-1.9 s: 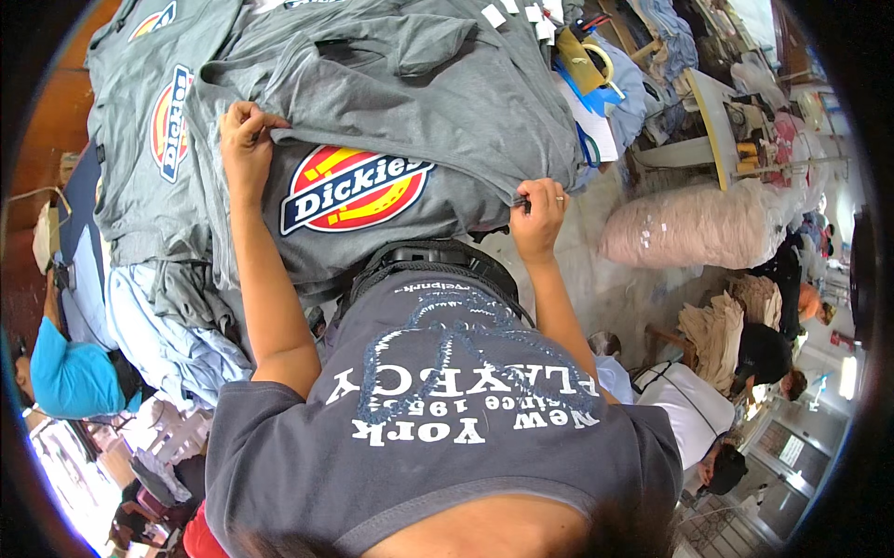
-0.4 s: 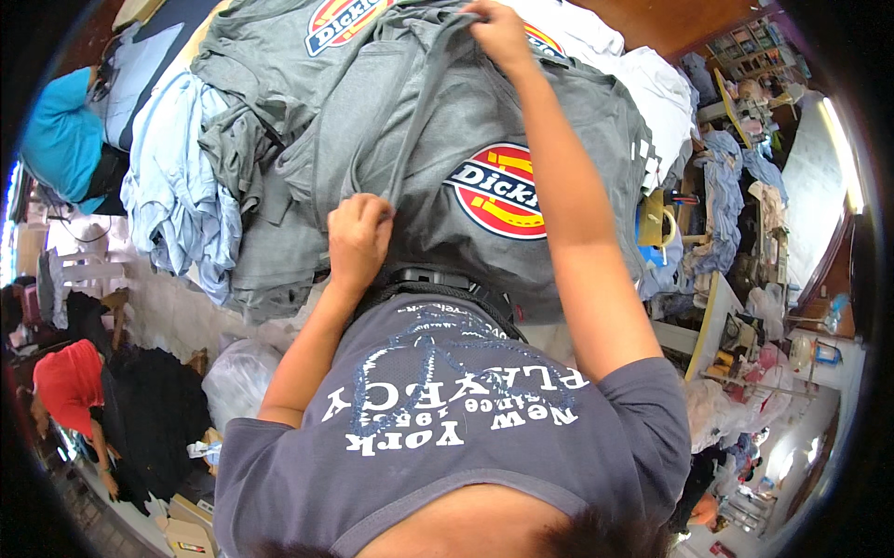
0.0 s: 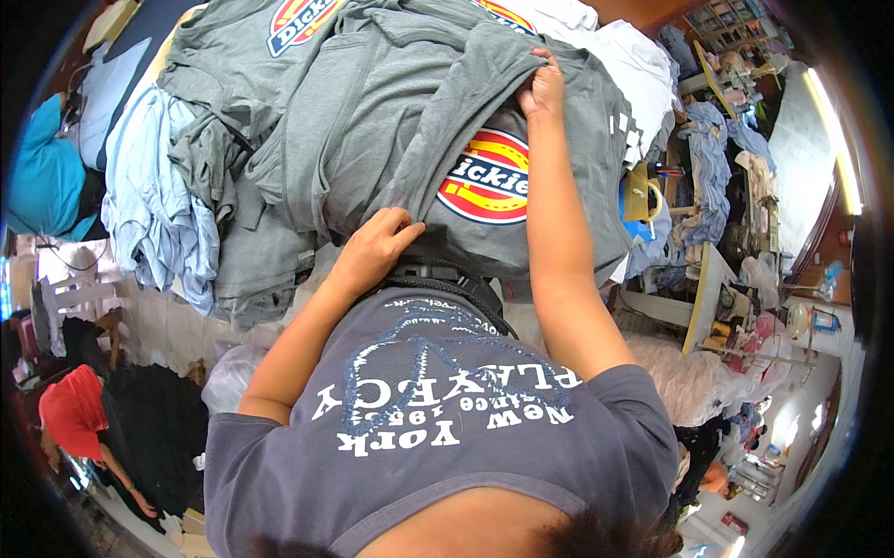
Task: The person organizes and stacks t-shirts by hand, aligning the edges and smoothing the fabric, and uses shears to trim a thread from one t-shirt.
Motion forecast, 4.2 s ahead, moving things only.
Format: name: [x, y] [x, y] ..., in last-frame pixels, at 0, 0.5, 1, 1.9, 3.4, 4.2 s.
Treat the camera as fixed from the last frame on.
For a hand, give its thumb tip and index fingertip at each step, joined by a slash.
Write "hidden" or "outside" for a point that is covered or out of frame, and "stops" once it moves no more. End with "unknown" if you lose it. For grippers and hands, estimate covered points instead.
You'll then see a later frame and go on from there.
grey Dickies short-sleeved t-shirt: [426, 151] [457, 151] [492, 142] [547, 74] [465, 156] [432, 124]
left hand: [406, 242]/[421, 228] [299, 188]/[301, 162] [294, 173]/[293, 155] unknown
right hand: [526, 67]/[538, 50] [587, 160]/[609, 129] [626, 256]/[634, 249] [752, 87]/[749, 77] [595, 132]/[600, 140] [675, 251]/[673, 243]

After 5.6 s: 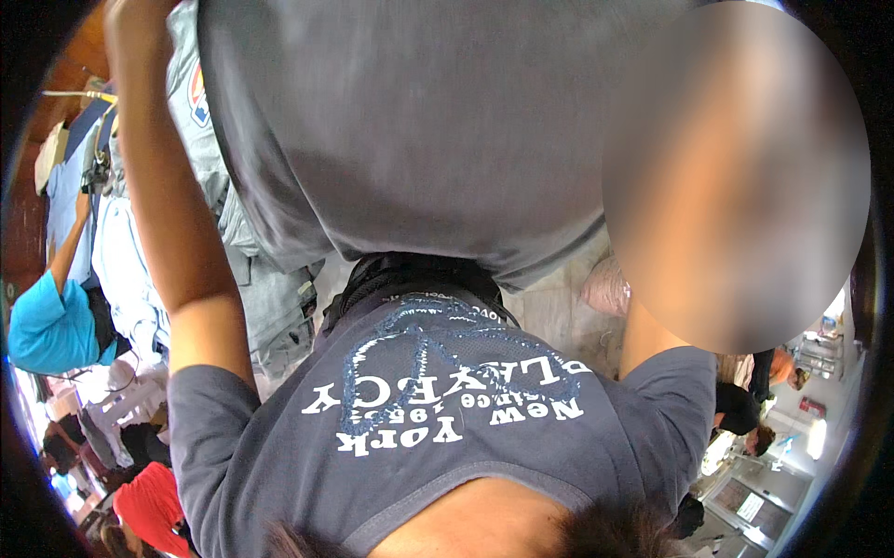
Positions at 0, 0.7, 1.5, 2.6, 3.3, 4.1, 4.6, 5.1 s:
grey Dickies sleeveless shirt: [419, 126] [384, 125] [404, 144] [407, 86] [419, 76] [426, 99] [450, 120] [445, 166]
left hand: outside [219, 201]/[214, 200] [173, 220]/[164, 211] [344, 168]/[339, 148] [415, 133]/[398, 130] [505, 240]/[480, 233] [439, 124]/[414, 97] [359, 149]/[398, 107]
right hand: outside [599, 204]/[592, 208] [591, 230]/[581, 231] [534, 150]/[544, 126] [526, 155]/[522, 151] [528, 59]/[507, 26] [527, 142]/[504, 104] [681, 117]/[664, 74]

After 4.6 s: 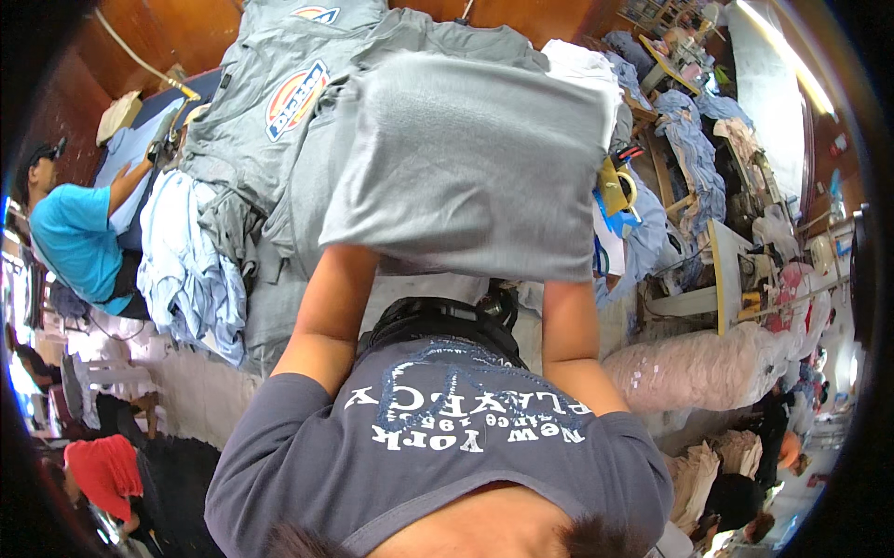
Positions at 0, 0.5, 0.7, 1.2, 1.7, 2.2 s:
grey Dickies sleeveless shirt: [468, 167] [455, 190] [447, 248] [441, 247] [427, 255] [432, 176]
left hand: [460, 171]/[446, 151] [396, 154]/[428, 143] [380, 175]/[429, 165] [418, 243]/[439, 218] [180, 139]/[193, 122] [331, 180]/[328, 160]
right hand: [523, 184]/[508, 156] [656, 166]/[641, 132] [585, 254]/[544, 227] [529, 188]/[471, 188] [731, 128]/[720, 98] [532, 201]/[526, 195]

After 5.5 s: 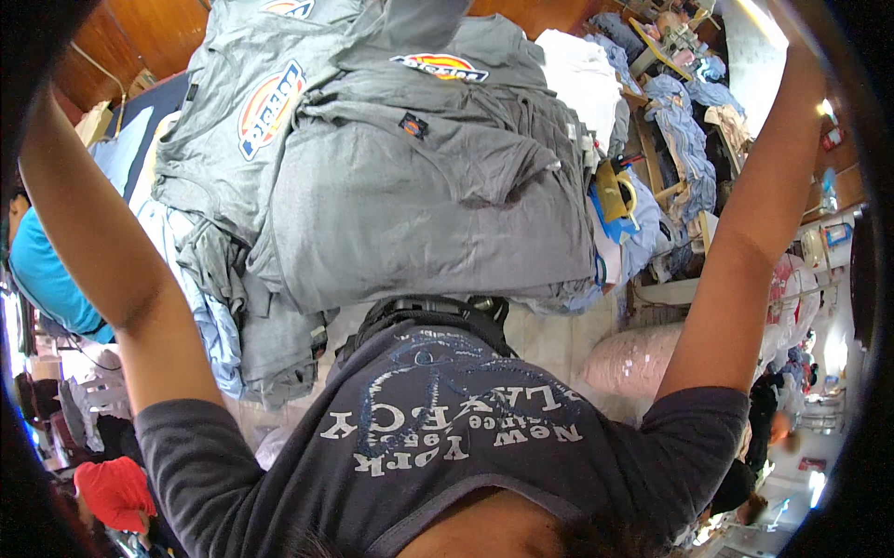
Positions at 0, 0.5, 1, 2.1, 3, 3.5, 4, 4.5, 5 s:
grey Dickies sleeveless shirt: hidden [435, 192] [441, 198] [481, 94] [435, 218] [404, 254] [400, 261] [407, 261] [464, 334]

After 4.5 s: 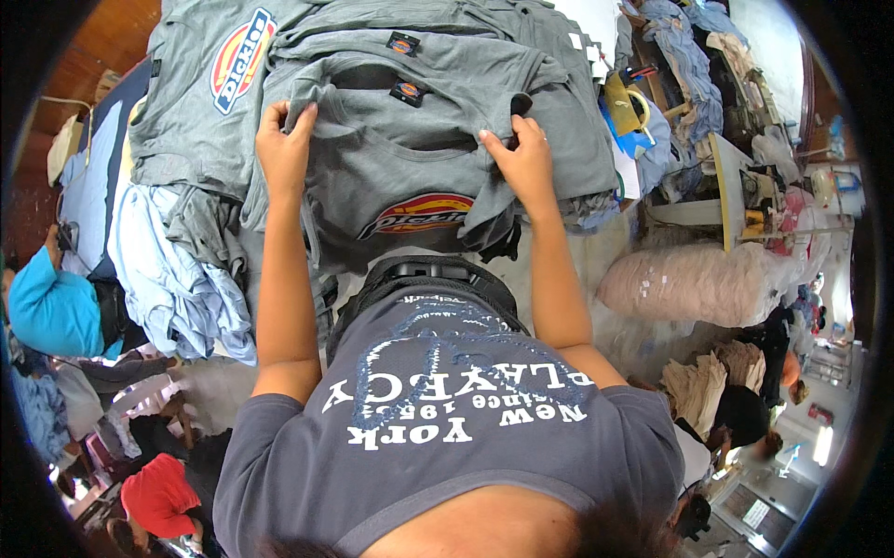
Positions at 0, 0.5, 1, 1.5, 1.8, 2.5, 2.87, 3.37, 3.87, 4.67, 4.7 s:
grey Dickies sleeveless shirt: [412, 188] [481, 260] [503, 258] [436, 180] [431, 165] [432, 152] [433, 146] [429, 135] [428, 142] [424, 105] [423, 101]
left hand: [313, 107]/[307, 109] [425, 229]/[433, 238] [380, 219]/[394, 222] [231, 64]/[263, 42] [274, 46]/[308, 43] [268, 33]/[317, 32] [268, 30]/[319, 30] [270, 22]/[328, 30] [275, 28]/[325, 34] [148, 75]/[252, 17] [129, 107]/[232, 32]
right hand: [487, 135]/[505, 127] [564, 281]/[561, 281] [656, 268]/[634, 262] [638, 59]/[621, 50] [556, 21]/[519, 33] [563, 18]/[527, 23] [563, 15]/[525, 24] [565, 13]/[521, 24] [567, 13]/[519, 25] [664, 15]/outside [685, 39]/[598, 4]

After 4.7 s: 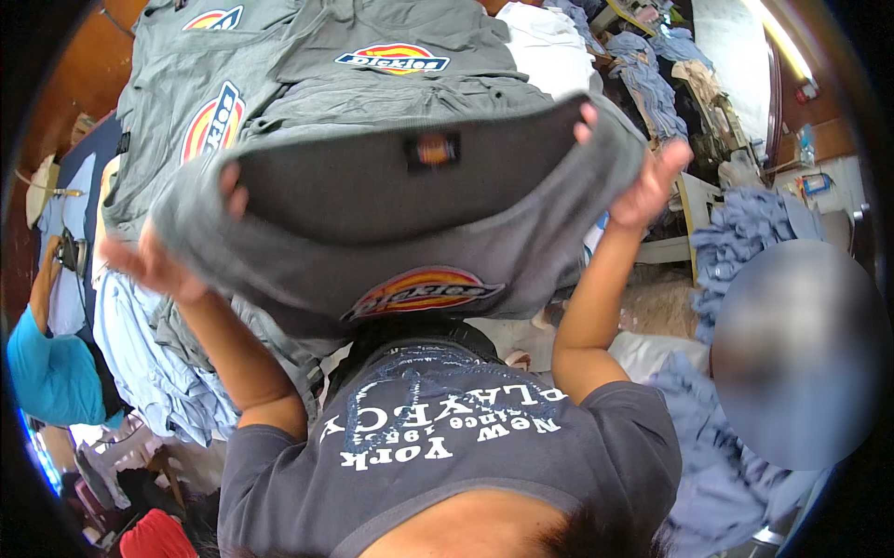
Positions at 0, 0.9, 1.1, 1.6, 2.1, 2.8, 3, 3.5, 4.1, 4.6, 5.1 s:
grey Dickies sleeveless shirt: [419, 279] [415, 248] [417, 249] [411, 245] [434, 270] [461, 377] [411, 269] [409, 265] [402, 252] [409, 261] [402, 265]
left hand: [104, 237]/[203, 154] [258, 125]/[270, 116] [241, 112]/[262, 105] [249, 109]/[275, 108] [500, 363]/[468, 237] [157, 381]/[158, 342] [220, 188]/[227, 168] [306, 158]/[281, 139] [300, 118]/[279, 124] [285, 298]/[272, 298] [305, 342]/[292, 333]
right hand: [680, 152]/[596, 108] [550, 97]/[521, 109] [564, 87]/[530, 106] [565, 89]/[516, 99] [504, 354]/[448, 244] [671, 315]/[658, 285] [567, 144]/[551, 141] [499, 164]/[516, 135] [481, 109]/[499, 106] [560, 256]/[565, 257] [524, 307]/[531, 302]

